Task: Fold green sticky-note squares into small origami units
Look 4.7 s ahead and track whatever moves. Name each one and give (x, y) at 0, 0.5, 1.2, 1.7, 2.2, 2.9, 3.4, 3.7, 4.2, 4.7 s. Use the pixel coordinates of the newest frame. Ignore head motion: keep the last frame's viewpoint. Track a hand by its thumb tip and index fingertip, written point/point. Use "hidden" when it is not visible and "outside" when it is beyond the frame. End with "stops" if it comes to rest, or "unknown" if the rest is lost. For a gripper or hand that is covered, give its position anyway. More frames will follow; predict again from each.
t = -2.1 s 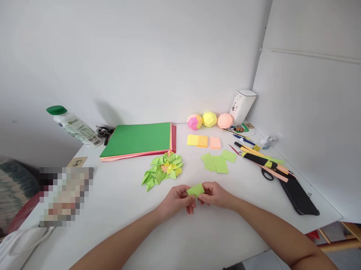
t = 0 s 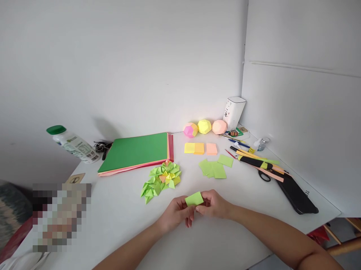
left hand: (198, 206)/(194, 212) (198, 210)/(192, 214) (197, 206)/(194, 211) (193, 207)/(189, 210) (192, 201)/(189, 205) (195, 202)/(192, 193) (195, 203)/(193, 192) (195, 201)/(193, 192) (191, 197)/(191, 187) (190, 193)/(188, 200)
right hand: (198, 208)/(196, 208) (202, 209)/(202, 211) (198, 202)/(200, 205) (198, 201)/(199, 204) (199, 197)/(204, 200) (199, 198)/(200, 197) (199, 199)/(194, 191) (200, 198)/(198, 196) (202, 199)/(200, 202) (199, 204)/(196, 203)

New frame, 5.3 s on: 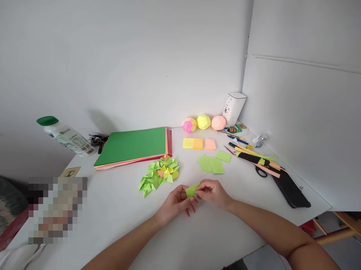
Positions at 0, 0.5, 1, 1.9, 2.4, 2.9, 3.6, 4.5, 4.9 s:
right hand: (197, 192)/(197, 195) (196, 191)/(198, 191) (196, 190)/(198, 182) (195, 189)/(196, 194) (195, 189)/(196, 195) (194, 189)/(195, 195) (194, 190)/(196, 195) (195, 195)/(198, 198) (194, 194)/(196, 199)

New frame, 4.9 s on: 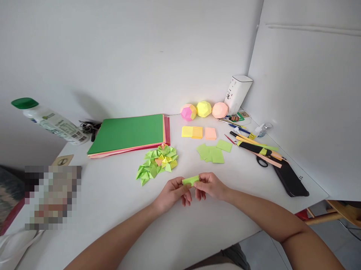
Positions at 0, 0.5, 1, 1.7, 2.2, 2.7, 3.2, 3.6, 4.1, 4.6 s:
left hand: (192, 184)/(188, 189) (193, 185)/(189, 190) (193, 184)/(190, 189) (191, 185)/(188, 189) (187, 180)/(184, 185) (190, 183)/(181, 179) (189, 181)/(188, 184) (190, 182)/(188, 187) (192, 184)/(192, 187) (194, 187)/(191, 189)
right hand: (194, 184)/(195, 188) (198, 188)/(197, 188) (194, 187)/(193, 188) (200, 184)/(201, 184) (201, 181)/(204, 182) (196, 176)/(198, 179) (194, 192)/(195, 185) (194, 189)/(195, 174) (196, 184)/(197, 186) (196, 189)/(193, 180)

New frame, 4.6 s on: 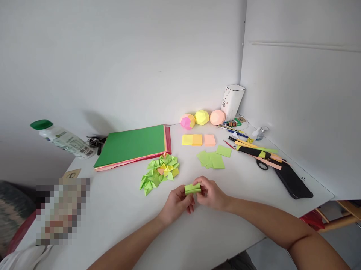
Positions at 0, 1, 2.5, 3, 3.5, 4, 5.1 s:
left hand: (195, 194)/(193, 196) (191, 189)/(190, 194) (188, 184)/(188, 193) (193, 191)/(189, 181) (184, 184)/(190, 180) (189, 189)/(194, 181) (191, 199)/(195, 192)
right hand: (197, 196)/(194, 187) (197, 191)/(195, 185) (198, 191)/(200, 190) (198, 188)/(193, 187) (204, 192)/(192, 189) (203, 190)/(189, 183) (202, 182)/(193, 179)

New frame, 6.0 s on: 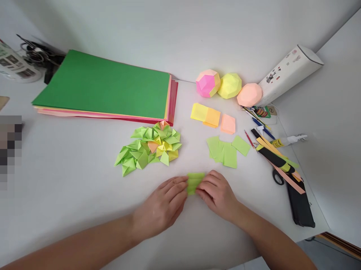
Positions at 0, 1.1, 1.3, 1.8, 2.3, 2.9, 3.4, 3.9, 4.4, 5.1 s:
left hand: (183, 197)/(191, 195) (185, 217)/(194, 189) (186, 219)/(194, 189) (186, 218)/(194, 189) (187, 222)/(193, 189) (187, 221)/(192, 190) (187, 220)/(192, 190) (188, 222)/(192, 190) (189, 219)/(192, 193) (187, 209)/(194, 200)
right hand: (199, 188)/(198, 192) (201, 183)/(199, 188) (201, 183)/(199, 187) (201, 182)/(199, 187) (204, 185)/(204, 185) (206, 186)/(209, 193) (207, 189)/(202, 190) (203, 193)/(198, 190) (203, 199)/(200, 201) (206, 200)/(194, 191)

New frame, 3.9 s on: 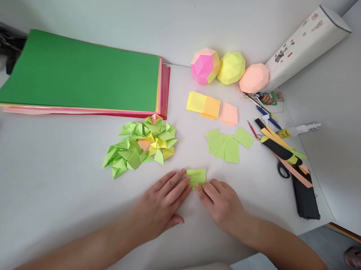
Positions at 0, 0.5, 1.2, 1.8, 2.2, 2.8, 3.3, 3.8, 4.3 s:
green sticky-note square: (196, 178) (196, 179) (197, 179) (197, 179) (197, 180) (198, 181) (197, 181) (194, 198) (191, 202)
left hand: (188, 222)/(191, 188) (189, 220)/(191, 192) (186, 210)/(194, 200) (186, 208)/(194, 204) (187, 211)/(196, 202) (185, 207)/(194, 201) (184, 202)/(195, 199) (185, 203)/(188, 204) (186, 198)/(182, 202)
right hand: (203, 191)/(198, 188) (203, 197)/(200, 198) (206, 198)/(194, 190) (211, 197)/(196, 192) (213, 195)/(200, 194) (220, 192)/(215, 200) (210, 188)/(209, 191) (204, 198)/(200, 200) (203, 197)/(205, 202)

